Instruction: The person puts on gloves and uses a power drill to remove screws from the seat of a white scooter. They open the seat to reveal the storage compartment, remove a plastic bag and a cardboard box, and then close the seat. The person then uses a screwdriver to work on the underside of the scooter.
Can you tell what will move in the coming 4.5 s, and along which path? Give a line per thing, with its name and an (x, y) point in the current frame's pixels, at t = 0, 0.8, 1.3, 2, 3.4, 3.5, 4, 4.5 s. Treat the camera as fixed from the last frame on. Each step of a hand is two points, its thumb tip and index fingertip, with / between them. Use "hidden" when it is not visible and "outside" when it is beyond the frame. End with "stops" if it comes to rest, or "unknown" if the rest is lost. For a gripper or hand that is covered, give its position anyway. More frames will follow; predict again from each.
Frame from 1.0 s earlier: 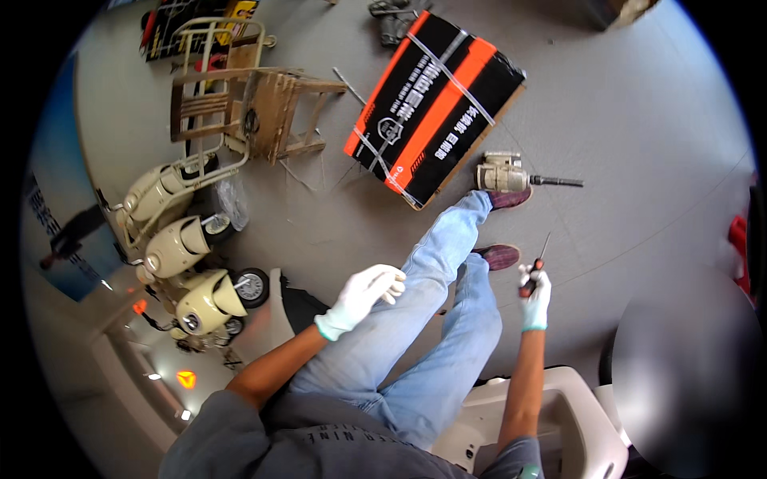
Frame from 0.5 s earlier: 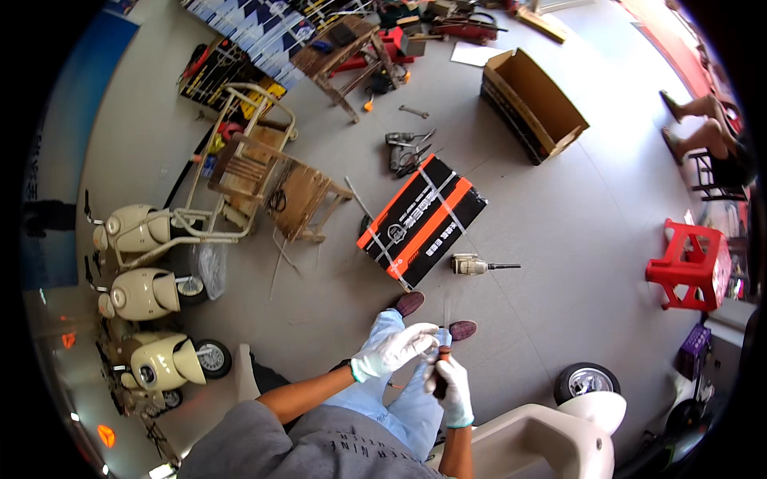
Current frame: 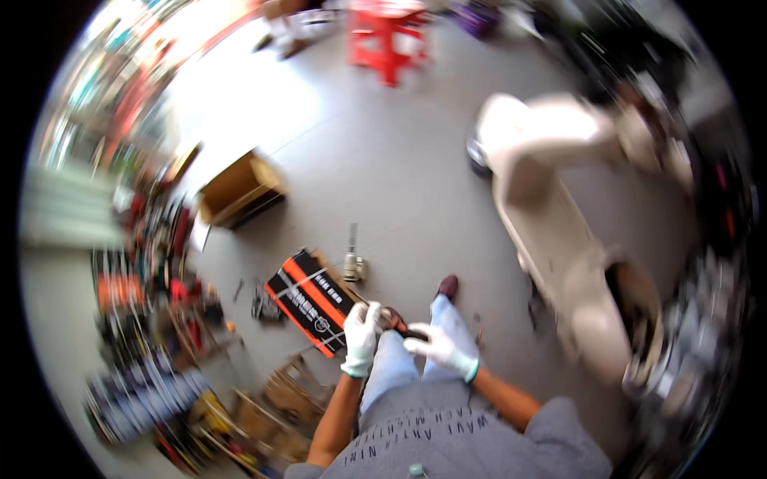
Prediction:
screwdriver with red and black handle: (393, 321) (524, 316) (516, 291) (516, 288) stops
left hand: (377, 307)/(383, 312) (532, 302)/(527, 304) (525, 284)/(519, 280) (527, 280)/(521, 278) (514, 282)/(516, 281) (516, 281)/(518, 278) (528, 278)/(528, 278) (527, 283)/(526, 281)
right hand: (407, 342)/(405, 336) (518, 329)/(512, 334) (511, 297)/(502, 300) (511, 295)/(505, 297) (506, 297)/(504, 297) (507, 297)/(505, 296) (510, 291)/(507, 292) (510, 289)/(505, 292)

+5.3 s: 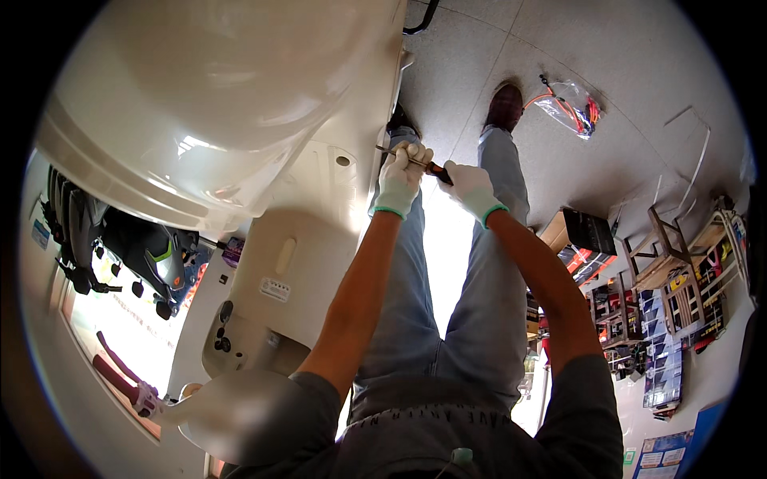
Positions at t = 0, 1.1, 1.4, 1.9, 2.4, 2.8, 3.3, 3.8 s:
screwdriver with red and black handle: (424, 165) (431, 172) (429, 175) (428, 171) (431, 171) (432, 175) (471, 156) (608, 170)
left hand: (402, 142)/(405, 143) (415, 154)/(411, 157) (410, 155)/(404, 161) (416, 150)/(409, 156) (415, 160)/(411, 161) (415, 158)/(412, 162) (421, 152)/(427, 157) (406, 226)/(416, 221)
right hand: (440, 179)/(451, 174) (447, 181)/(452, 177) (445, 184)/(450, 182) (444, 178)/(451, 174) (447, 174)/(451, 172) (444, 180)/(450, 177) (479, 167)/(490, 165) (598, 181)/(600, 191)

